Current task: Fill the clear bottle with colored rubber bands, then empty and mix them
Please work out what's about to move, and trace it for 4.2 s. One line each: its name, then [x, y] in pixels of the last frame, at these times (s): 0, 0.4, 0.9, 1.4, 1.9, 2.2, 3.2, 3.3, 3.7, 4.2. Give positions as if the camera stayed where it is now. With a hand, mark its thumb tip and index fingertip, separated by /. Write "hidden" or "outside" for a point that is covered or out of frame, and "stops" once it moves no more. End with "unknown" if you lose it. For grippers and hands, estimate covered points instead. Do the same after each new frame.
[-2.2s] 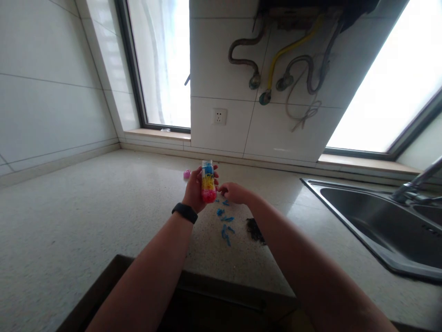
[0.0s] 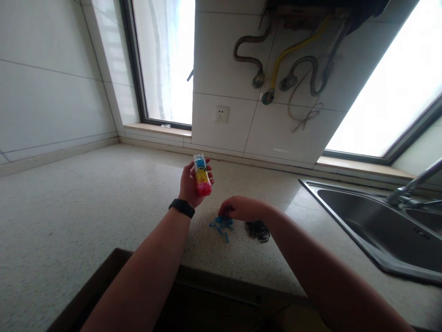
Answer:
clear plastic bottle: [202, 175] [205, 177] [213, 182] [214, 185] [224, 196] stops
bunch of blue rubber bands: [222, 220] [219, 219] [217, 225] [224, 197] [243, 175] [237, 178] [234, 181] [233, 184] stops
left hand: [196, 162]/[208, 160] [200, 163]/[212, 163] [210, 167]/[221, 169] [213, 169]/[222, 173] [231, 184]/[235, 190] stops
right hand: [230, 216]/[219, 218] [222, 228]/[222, 219] [222, 227]/[217, 225] [226, 200]/[225, 198] [244, 177]/[242, 176] [239, 182]/[237, 181] [240, 182]/[236, 183] [239, 182]/[237, 182] [240, 182]/[243, 182] [239, 184]/[233, 187]

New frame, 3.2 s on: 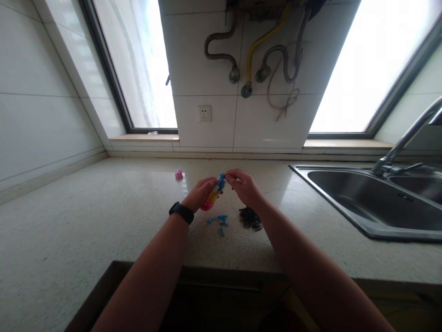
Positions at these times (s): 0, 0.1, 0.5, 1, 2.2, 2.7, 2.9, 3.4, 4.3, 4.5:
clear plastic bottle: [213, 194] [213, 194] [213, 194] [213, 194] [191, 178] [191, 179] [192, 181] [198, 183] [206, 189] [206, 189]
left hand: [217, 180]/[222, 185] [217, 180]/[223, 185] [217, 180]/[223, 185] [218, 180]/[223, 185] [183, 165]/[196, 163] [183, 163]/[197, 165] [186, 164]/[197, 165] [199, 169]/[204, 167] [211, 183]/[213, 174] [211, 185]/[213, 175]
right hand: [227, 177]/[223, 179] [226, 177]/[225, 177] [226, 177]/[230, 177] [225, 179]/[221, 183] [215, 187]/[211, 183] [206, 180]/[207, 182] [209, 181]/[208, 181] [222, 210]/[216, 211] [224, 232]/[216, 228] [225, 227]/[214, 227]

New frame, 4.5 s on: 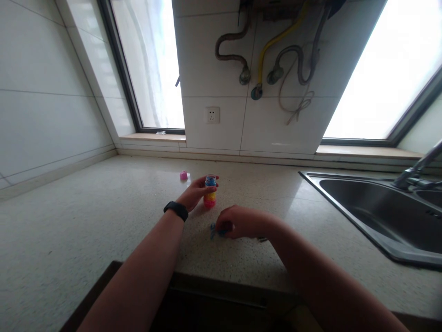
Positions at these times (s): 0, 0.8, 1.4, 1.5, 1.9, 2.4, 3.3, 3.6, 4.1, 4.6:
clear plastic bottle: [210, 193] [208, 193] [212, 194] [212, 194] [219, 196] [218, 195] [212, 192] [213, 192] [220, 197] [222, 199]
bunch of blue rubber bands: [223, 231] [221, 235] [223, 200] [227, 189] [228, 180] [222, 186] [213, 181] [214, 181] hidden hidden
bunch of blue rubber bands: [213, 230] [213, 230] [213, 230] [213, 230] [213, 230] [213, 230] [212, 232] [216, 213] [222, 183] [226, 188]
left hand: [216, 188]/[218, 178] [197, 174]/[218, 180] [221, 195]/[223, 183] [224, 196]/[225, 186] [233, 200]/[233, 190] [231, 198]/[232, 190] [223, 189]/[221, 185] [224, 190]/[222, 185] [232, 202]/[229, 194] [231, 213]/[232, 200]
right hand: [228, 235]/[216, 234] [226, 240]/[221, 236] [224, 205]/[224, 201] [228, 191]/[229, 189] [228, 182]/[228, 180] [225, 186]/[223, 184] [215, 239]/[211, 226] [212, 235]/[209, 237] [225, 184]/[224, 180] [234, 184]/[227, 184]

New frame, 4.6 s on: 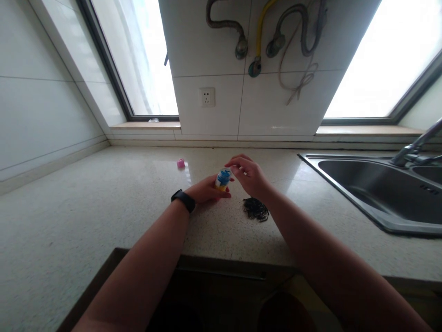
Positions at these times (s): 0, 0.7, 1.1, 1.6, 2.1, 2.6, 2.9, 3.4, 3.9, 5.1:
clear plastic bottle: [221, 184] [218, 187] [219, 194] [222, 192] [221, 188] [220, 192] [223, 186] [222, 179] [265, 163] [261, 166]
left hand: [231, 196]/[232, 184] [210, 163]/[229, 182] [214, 165]/[234, 188] [217, 165]/[234, 188] [214, 164]/[231, 185] [217, 166]/[234, 184] [217, 165]/[230, 184] [214, 163]/[231, 176] [239, 173]/[244, 171] [246, 192]/[245, 190]
right hand: [232, 168]/[225, 168] [230, 182]/[224, 182] [232, 195]/[223, 195] [235, 192]/[227, 190] [234, 183]/[228, 178] [231, 196]/[224, 194] [232, 187]/[229, 183] [231, 181]/[229, 171] [260, 170]/[258, 165] [255, 177]/[259, 170]

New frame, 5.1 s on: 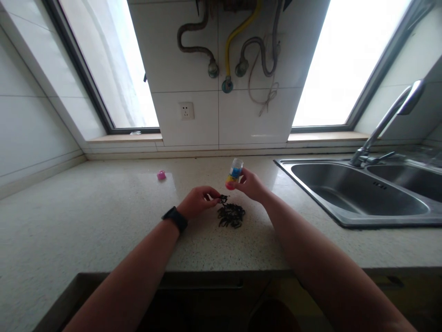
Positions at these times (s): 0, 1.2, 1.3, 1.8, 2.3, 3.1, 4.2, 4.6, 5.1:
clear plastic bottle: [235, 174] [224, 187] [224, 188] [224, 188] [224, 188] [223, 188] [229, 180] stops
bunch of black rubber bands: [223, 198] [207, 184] [206, 183] [205, 183] [207, 182] [212, 185] [226, 172] stops
left hand: [220, 200]/[220, 198] [205, 187]/[209, 184] [205, 188]/[210, 185] [204, 188]/[208, 184] [205, 188]/[208, 177] [206, 183]/[211, 185] [192, 198]/[193, 198] [216, 197]/[215, 198] [226, 217]/[225, 204]
right hand: [229, 184]/[234, 178] [227, 196]/[224, 184] [227, 197]/[223, 185] [226, 197]/[223, 186] [226, 197]/[223, 185] [225, 198]/[222, 186] [228, 189]/[229, 183] stops

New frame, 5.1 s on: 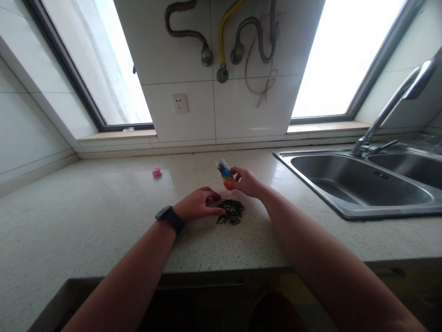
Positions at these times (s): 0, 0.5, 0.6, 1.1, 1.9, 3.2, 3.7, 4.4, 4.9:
clear plastic bottle: [225, 174] [225, 176] [225, 175] [224, 177] [224, 178] [223, 187] stops
bunch of black rubber bands: [224, 210] [222, 211] [222, 209] [222, 208] [213, 189] [209, 186] [205, 181] stops
left hand: [224, 213]/[223, 200] [222, 227]/[224, 197] [222, 225]/[224, 200] [224, 214]/[224, 209] [211, 193]/[211, 192] [207, 187]/[213, 186] [204, 185]/[208, 182] [203, 186]/[207, 179] [201, 184]/[199, 176]
right hand: [225, 184]/[227, 176] [226, 185]/[227, 178] [226, 185]/[227, 178] [226, 186]/[226, 179] [226, 188]/[226, 179] [225, 194]/[219, 184] stops

